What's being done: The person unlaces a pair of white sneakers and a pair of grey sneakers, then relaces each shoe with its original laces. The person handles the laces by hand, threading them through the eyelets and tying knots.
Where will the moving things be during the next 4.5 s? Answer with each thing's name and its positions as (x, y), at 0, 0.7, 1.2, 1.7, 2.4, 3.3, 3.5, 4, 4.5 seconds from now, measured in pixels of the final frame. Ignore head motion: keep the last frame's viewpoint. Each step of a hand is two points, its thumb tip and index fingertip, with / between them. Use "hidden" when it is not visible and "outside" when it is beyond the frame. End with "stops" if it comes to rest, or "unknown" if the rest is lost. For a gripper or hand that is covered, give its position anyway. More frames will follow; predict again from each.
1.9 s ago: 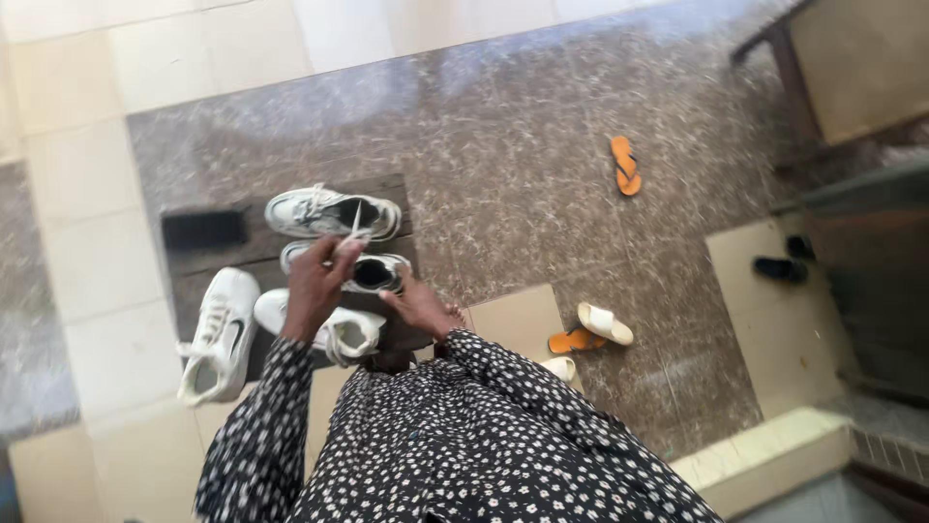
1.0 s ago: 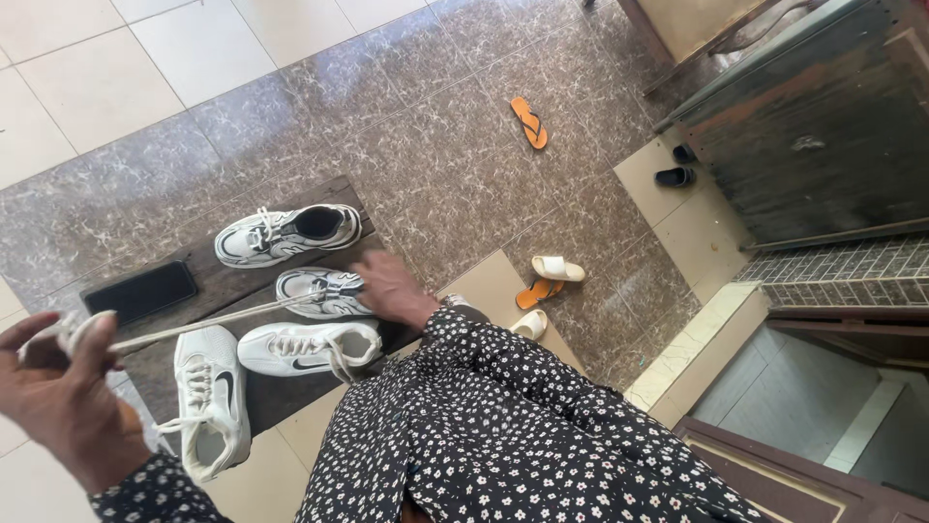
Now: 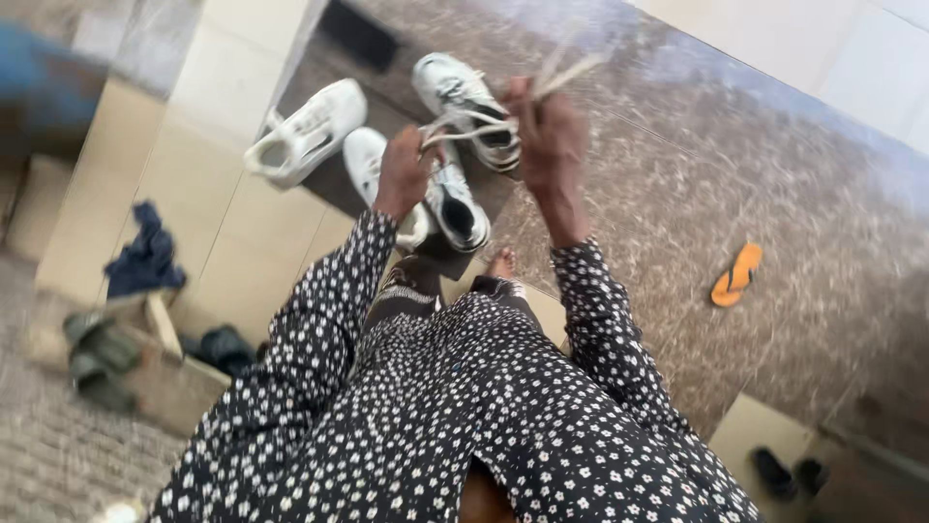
grey and white sneaker: (453, 196) (409, 187) (409, 187) (439, 178) (448, 172) (431, 177) (427, 173) (429, 176) (444, 173)
white shoelace: (501, 123) (421, 138) (486, 103) (448, 154) (456, 143) (433, 151) (425, 149) (427, 158) (444, 155)
left hand: (437, 140)/(438, 153) (306, 24)/(302, 15) (380, 177)/(377, 171) (428, 177)/(420, 174) (435, 176)/(429, 168) (414, 173)/(412, 166) (408, 171)/(407, 166) (415, 173)/(409, 168) (403, 163)/(401, 169)
right hand: (517, 92)/(515, 104) (484, 37)/(473, 58) outside (432, 170)/(433, 166) (444, 161)/(445, 154) (430, 160)/(433, 152) (423, 160)/(431, 148) (432, 151)/(430, 156) (444, 188)/(441, 169)

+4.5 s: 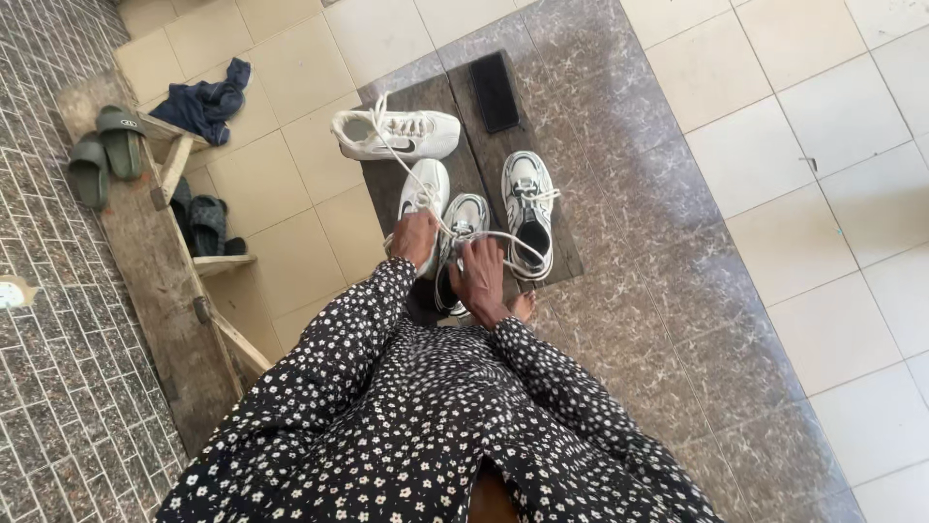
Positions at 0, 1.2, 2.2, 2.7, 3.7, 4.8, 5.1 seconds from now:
grey and white sneaker: (462, 250) (475, 259) (475, 259) (484, 248) (470, 227) (470, 231) (471, 244)
white shoelace: (472, 235) (289, 188) (424, 193) (485, 231) (444, 206) (500, 227) (522, 258)
left hand: (437, 218)/(432, 221) (209, 113)/(221, 107) (352, 71)/(369, 50) (485, 233)/(480, 234) (463, 213)/(465, 214) (460, 251)/(446, 245) (465, 254)/(455, 233)
right hand: (453, 261)/(462, 246) (432, 181)/(445, 167) (480, 185)/(488, 175) (490, 249)/(497, 240) (468, 223)/(480, 215) (572, 305)/(565, 313) (669, 376)/(650, 376)

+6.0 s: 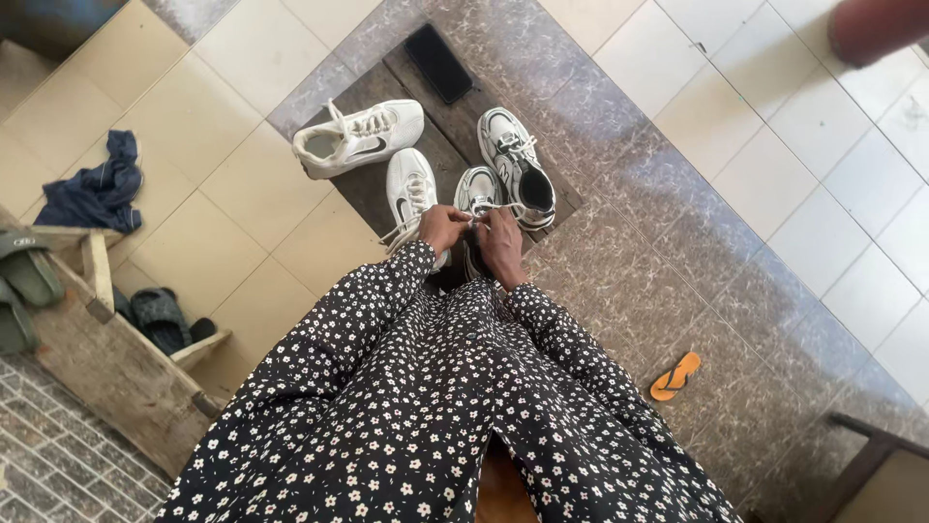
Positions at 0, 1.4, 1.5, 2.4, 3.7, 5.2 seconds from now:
grey and white sneaker: (478, 215) (484, 230) (493, 237) (440, 260) (481, 216) (468, 219)
white shoelace: (476, 215) (424, 247) (446, 261) (439, 227) (483, 212) (572, 255)
left hand: (468, 222)/(466, 217) (267, 215)/(268, 212) (315, 235)/(313, 228) (406, 105)/(448, 95) (488, 213)/(479, 207) (458, 206)/(477, 196)
right hand: (478, 223)/(484, 219) (476, 208)/(479, 200) (456, 211)/(453, 187) (427, 142)/(424, 119) (493, 219)/(493, 214) (733, 301)/(733, 309)

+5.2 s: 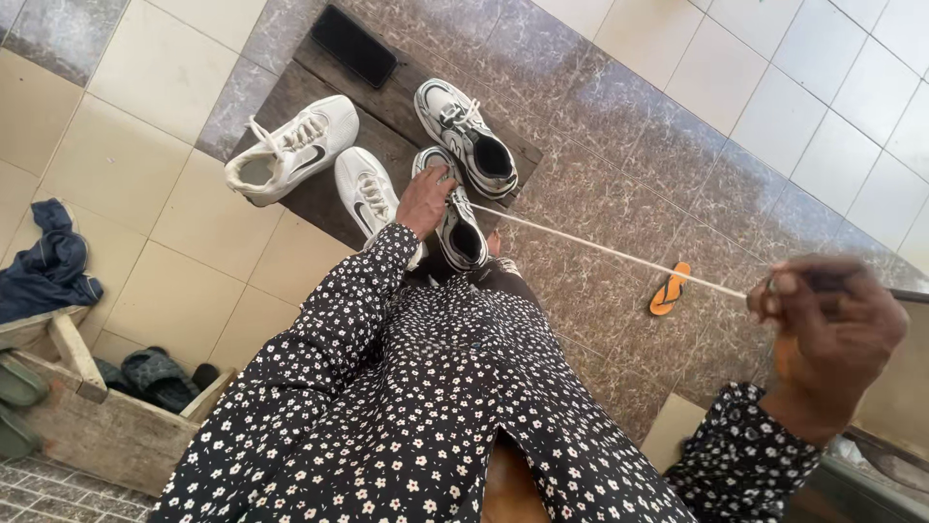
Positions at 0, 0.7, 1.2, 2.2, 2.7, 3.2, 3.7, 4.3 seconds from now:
grey and white sneaker: (451, 208) (474, 194) (483, 180) (477, 207) (495, 215) stops
white shoelace: (581, 241) (469, 192) (468, 181) (352, 205) (453, 238) (489, 243) (535, 248) (500, 198)
left hand: (437, 196)/(453, 180) (466, 197)/(457, 192) (465, 190)/(459, 189) (162, 211)/(188, 207) (400, 285)/(408, 283) (223, 238)/(221, 237) (473, 186)/(482, 145) (490, 176)/(482, 183)
right hand: (768, 256)/(770, 263) (477, 194)/(480, 187) (479, 187)/(480, 184) (508, 218)/(499, 197) (509, 193)/(502, 183) (550, 88)/(552, 81) (518, 186)/(508, 165) (506, 214)/(509, 190)

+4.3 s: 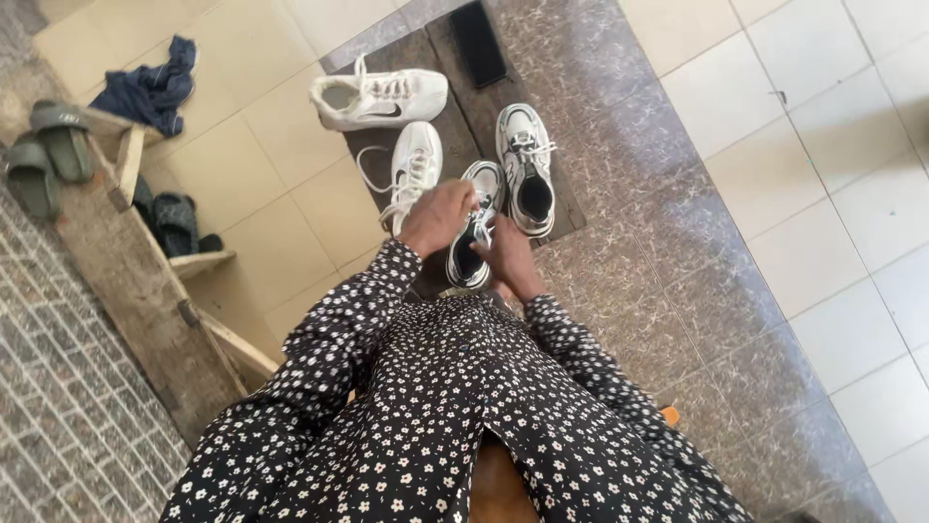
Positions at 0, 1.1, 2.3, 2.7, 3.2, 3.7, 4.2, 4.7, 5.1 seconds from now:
grey and white sneaker: (475, 225) (454, 204) (456, 207) (455, 213) (439, 199) (432, 207) (447, 218) (437, 234) (456, 249)
white shoelace: (476, 222) (434, 198) (469, 203) (493, 275) (435, 178) (429, 208) (423, 203) (419, 219) (381, 216)
left hand: (472, 195)/(465, 199) (461, 217)/(460, 218) (442, 209)/(475, 191) (443, 206)/(467, 205) (439, 216)/(432, 204) (416, 211)/(417, 209) (433, 213)/(431, 210) (425, 212)/(421, 215) (343, 124)/(346, 113)
right hand: (477, 242)/(491, 225) (471, 226)/(474, 218) (483, 214)/(487, 210) (578, 408)/(563, 416) (458, 197)/(458, 186) (417, 218)/(428, 216) (435, 218)/(445, 218) (432, 239)/(442, 228) (453, 281)/(473, 284)

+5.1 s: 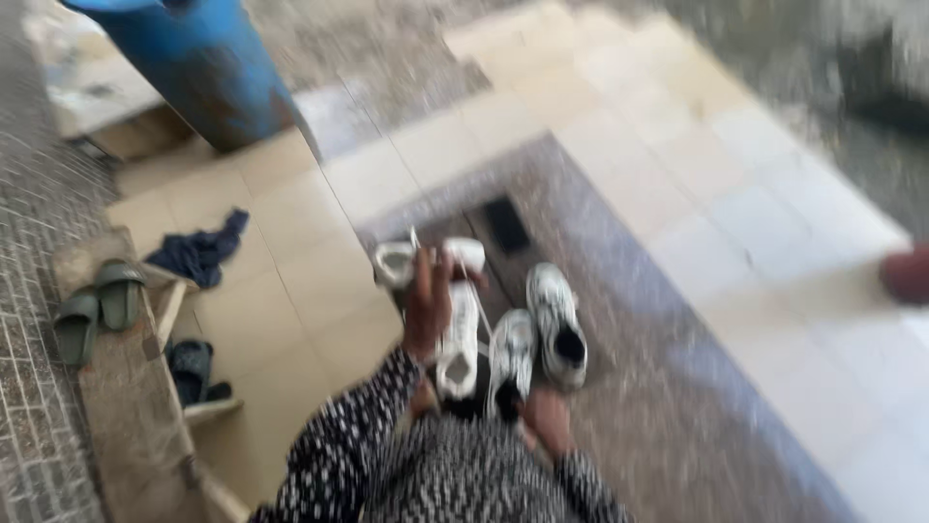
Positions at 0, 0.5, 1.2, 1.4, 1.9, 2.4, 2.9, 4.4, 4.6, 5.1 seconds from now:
grey and white sneaker: (509, 363) (538, 341) (523, 315) (523, 315) (523, 315) (534, 311) (525, 314) (527, 306) (503, 291) (503, 291)
white shoelace: (479, 331) (531, 297) (515, 313) (526, 311) (547, 309) (528, 320) (528, 323) (558, 291) (526, 293) (455, 312)
left hand: (452, 255)/(449, 246) (476, 231)/(479, 231) (427, 225)/(410, 207) (556, 258)/(562, 238) (544, 262)/(544, 271) (535, 341)/(529, 341) (536, 340)/(530, 340) (525, 316)/(513, 298) (540, 320)/(532, 307) (422, 309)/(431, 322)
right hand: (513, 396)/(531, 399) (551, 342)/(553, 334) (586, 211)/(574, 236) (532, 257)/(525, 267) (556, 310)/(562, 296) (545, 340)/(547, 335) (543, 342)/(548, 338) (596, 304)/(595, 298) (527, 272)/(529, 271) (498, 206)/(529, 189)

